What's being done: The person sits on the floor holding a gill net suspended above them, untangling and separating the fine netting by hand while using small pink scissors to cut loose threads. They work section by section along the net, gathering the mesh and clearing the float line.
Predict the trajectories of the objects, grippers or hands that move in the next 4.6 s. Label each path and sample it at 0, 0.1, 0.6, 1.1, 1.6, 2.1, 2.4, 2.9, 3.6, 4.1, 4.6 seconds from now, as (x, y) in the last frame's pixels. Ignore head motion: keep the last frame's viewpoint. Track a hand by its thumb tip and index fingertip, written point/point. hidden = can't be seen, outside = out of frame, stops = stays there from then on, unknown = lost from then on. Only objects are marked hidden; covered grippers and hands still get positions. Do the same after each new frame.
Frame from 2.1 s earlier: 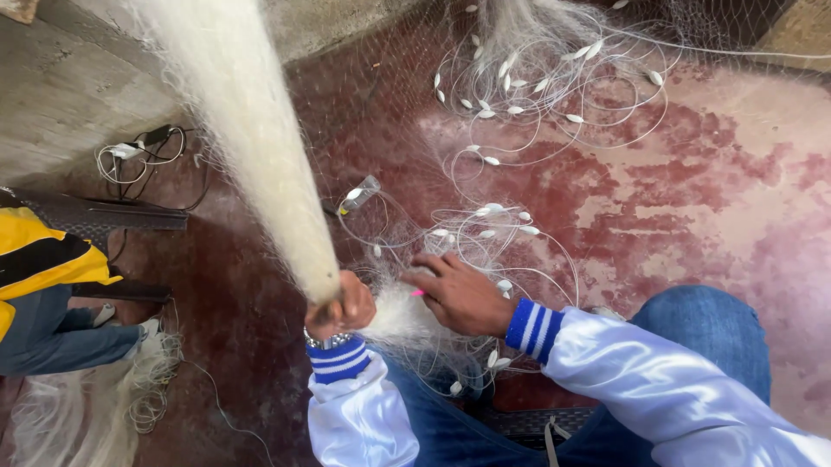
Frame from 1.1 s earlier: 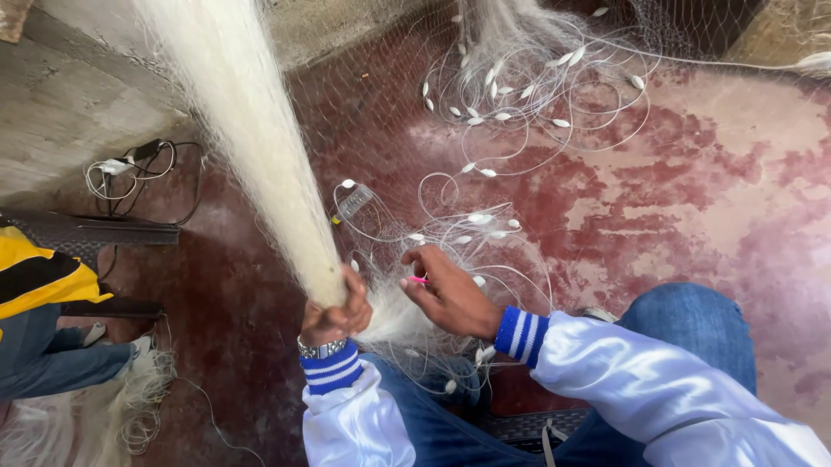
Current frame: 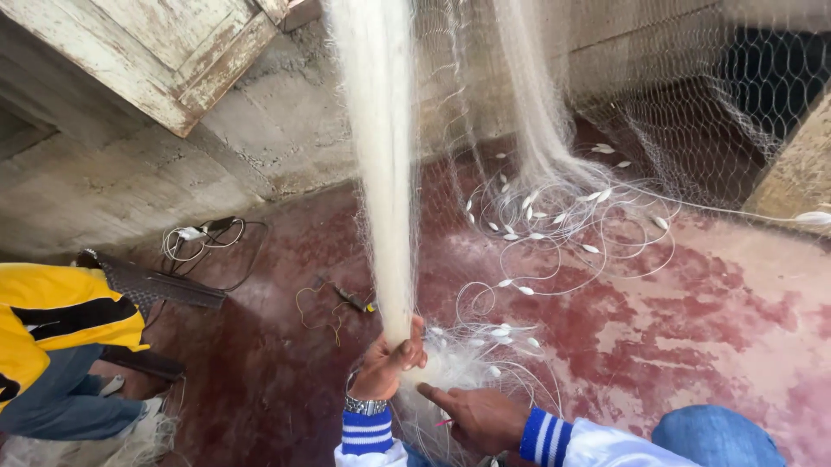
white gill net with float line: (395, 285) (392, 285) (364, 291) (373, 286) (372, 297) (373, 283) (368, 286) (369, 285) (404, 289) (439, 296) (420, 289)
small pink cutting tool: (443, 422) (441, 395) (448, 379) (456, 363) (463, 346) (441, 412) (438, 402) (450, 369) (431, 390) (458, 343) (446, 365)
left hand: (411, 345)/(428, 322) (409, 341)/(419, 342) (382, 350)/(389, 355) (389, 323)/(393, 331) (395, 369)/(406, 366) (392, 319)/(401, 335) (373, 325)/(399, 321) (389, 327)/(386, 351) (423, 329)/(424, 346) (453, 364)/(456, 372) (421, 347)/(426, 294)
right hand: (457, 430)/(420, 386) (445, 403)/(428, 386) (457, 392)/(434, 372) (458, 435)/(429, 411) (456, 351)/(457, 325) (457, 424)/(421, 378) (440, 407)/(419, 385) (445, 374)/(441, 335) (431, 403)/(419, 371) (440, 351)/(460, 359) (437, 366)/(445, 365)

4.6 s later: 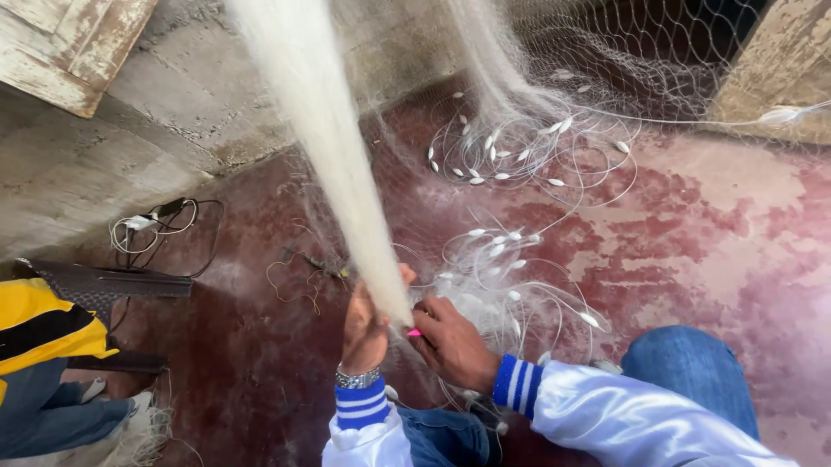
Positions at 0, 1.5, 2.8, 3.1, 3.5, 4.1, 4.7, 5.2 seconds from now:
white gill net with float line: (377, 259) (316, 261) (331, 266) (343, 275) (316, 269) (314, 262) (363, 289) (299, 271)
small pink cutting tool: (414, 333) hidden hidden (426, 315) (414, 332) (409, 406) (437, 287) (456, 251)
left hand: (384, 323)/(385, 263) (344, 286)/(346, 269) (339, 295)/(361, 288) (378, 324)/(390, 319) (345, 308)/(355, 304) (338, 288)/(347, 290) (398, 351)/(409, 348) (319, 291)/(326, 282)
right hand: (405, 336)/(414, 333) (422, 400)/(389, 371) (413, 381)/(389, 362) (419, 324)/(407, 288) (417, 342)/(414, 335) (414, 414)/(397, 389) (423, 287)/(416, 260) (441, 263)/(450, 264)

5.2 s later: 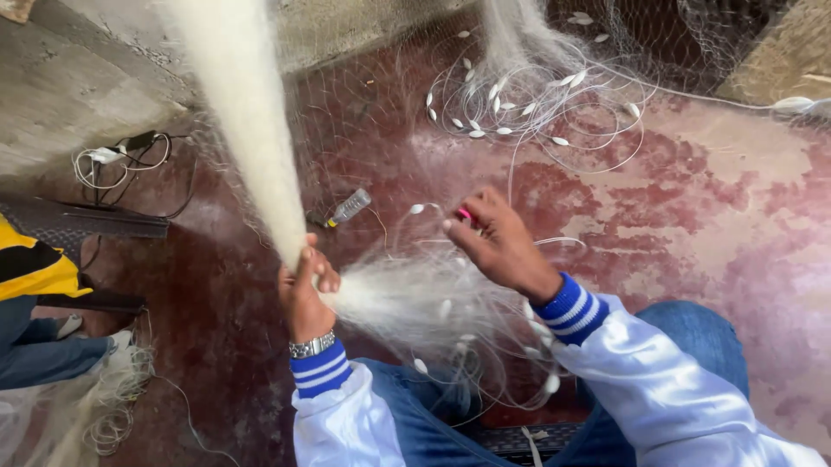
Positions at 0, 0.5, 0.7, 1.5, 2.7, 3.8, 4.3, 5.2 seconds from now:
white gill net with float line: (286, 227) (273, 222) (300, 218) (326, 227) (314, 222) (333, 238) (344, 237) (332, 211)
small pink cutting tool: (465, 215) (426, 346) (428, 349) (423, 311) (403, 363) hidden (432, 278) (407, 376)
left hand: (309, 250)/(317, 240) (294, 246)/(300, 239) (321, 249)/(332, 237) (342, 258)/(365, 241) (337, 249)/(350, 256) (361, 293)/(374, 304) (374, 302)/(385, 315) (359, 243)/(379, 237)
right hand: (447, 228)/(457, 229) (396, 363)/(385, 345) (399, 370)/(383, 336) (408, 320)/(392, 303) (401, 367)/(378, 328) (420, 307)/(398, 272) (428, 286)/(421, 245) (413, 390)/(384, 356)

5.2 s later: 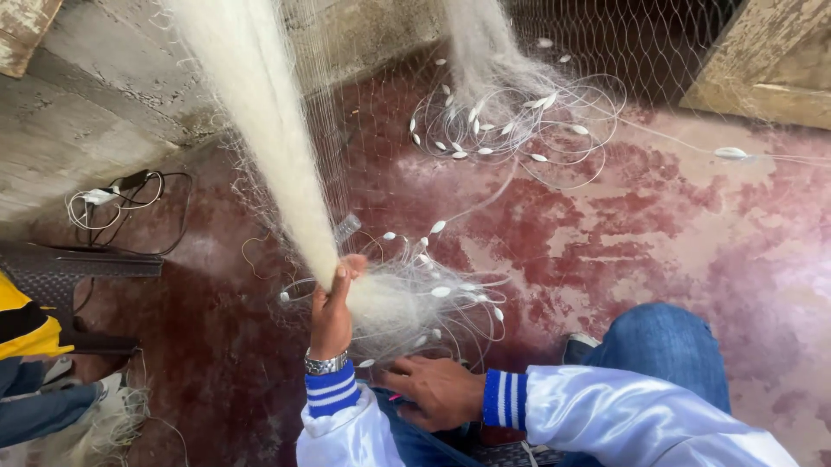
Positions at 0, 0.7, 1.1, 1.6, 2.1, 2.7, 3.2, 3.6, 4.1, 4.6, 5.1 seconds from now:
white gill net with float line: (314, 240) (318, 255) (347, 222) (352, 216) (311, 244) (280, 256) (287, 267) (279, 262) (341, 285) (292, 264) (287, 265)
small pink cutting tool: (395, 397) (420, 281) hidden hidden hidden hidden hidden (462, 319) (488, 301) hidden hidden
left hand: (342, 269)/(362, 262) (344, 302)/(357, 301) (359, 276)/(373, 252) (366, 261)/(385, 269) (325, 281)/(342, 263) (294, 278)/(304, 283) (307, 291)/(326, 290) (301, 282)/(322, 283) (318, 268)/(339, 264) (312, 284)/(329, 291) (316, 307)/(330, 314)
right hand: (402, 411)/(371, 379) (412, 297)/(401, 261) (398, 349)/(387, 344) (396, 371)/(382, 339) (349, 364)/(360, 330) (407, 280)/(390, 279) (393, 286)/(387, 245) (393, 355)/(385, 341) (422, 338)/(409, 329) (399, 274)/(394, 237) (385, 325)/(368, 305)

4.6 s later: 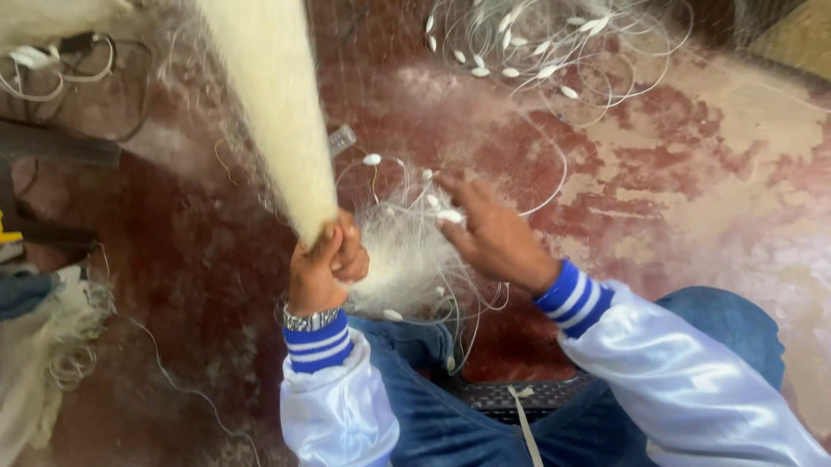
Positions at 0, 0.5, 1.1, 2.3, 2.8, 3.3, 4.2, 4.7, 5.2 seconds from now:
white gill net with float line: (306, 195) (301, 196) (321, 158) (317, 165) (298, 180) (251, 162) (381, 119) outside outside
small pink cutting tool: hidden hidden (488, 299) (505, 287) (515, 274) (540, 267) (531, 213) hidden hidden
left hand: (331, 224)/(350, 234) (335, 252)/(350, 261) (350, 216)/(368, 214) (344, 223)/(367, 217) (336, 258)/(352, 266) (289, 208)/(310, 222) (354, 169)/(316, 91) (330, 19)/(364, 24) (248, 9)/(306, 41)
right hand: (437, 223)/(434, 176) (414, 281)/(395, 255) (423, 335)/(400, 312) (418, 321)/(395, 291) (431, 284)/(410, 255) (444, 293)/(458, 290) (394, 219)/(416, 206) (506, 49)/(483, 39) (475, 81)/(465, 62)

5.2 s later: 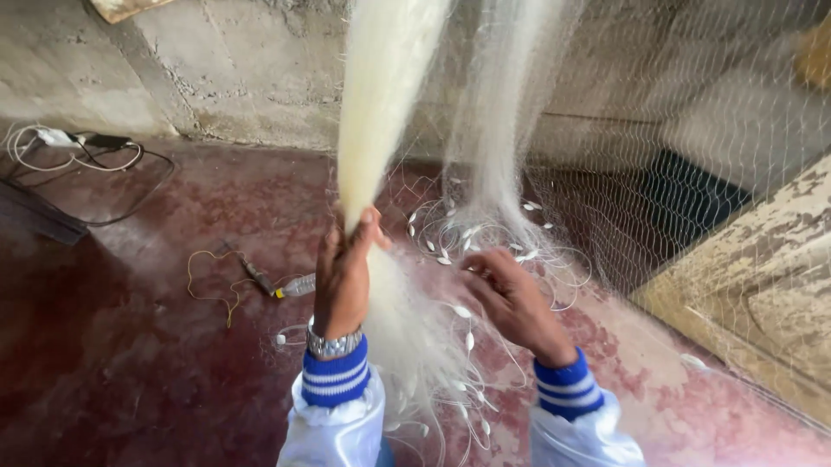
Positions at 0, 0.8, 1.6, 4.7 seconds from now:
white gill net with float line: (361, 195) (422, 187) (404, 190) (437, 174)
left hand: (362, 215)/(375, 232) (430, 199)/(452, 193) (409, 201)/(435, 190) (445, 188)/(475, 165)
right hand: (463, 278)/(459, 266) (545, 318)/(544, 316) (540, 310)/(537, 303) (596, 363)/(586, 346)

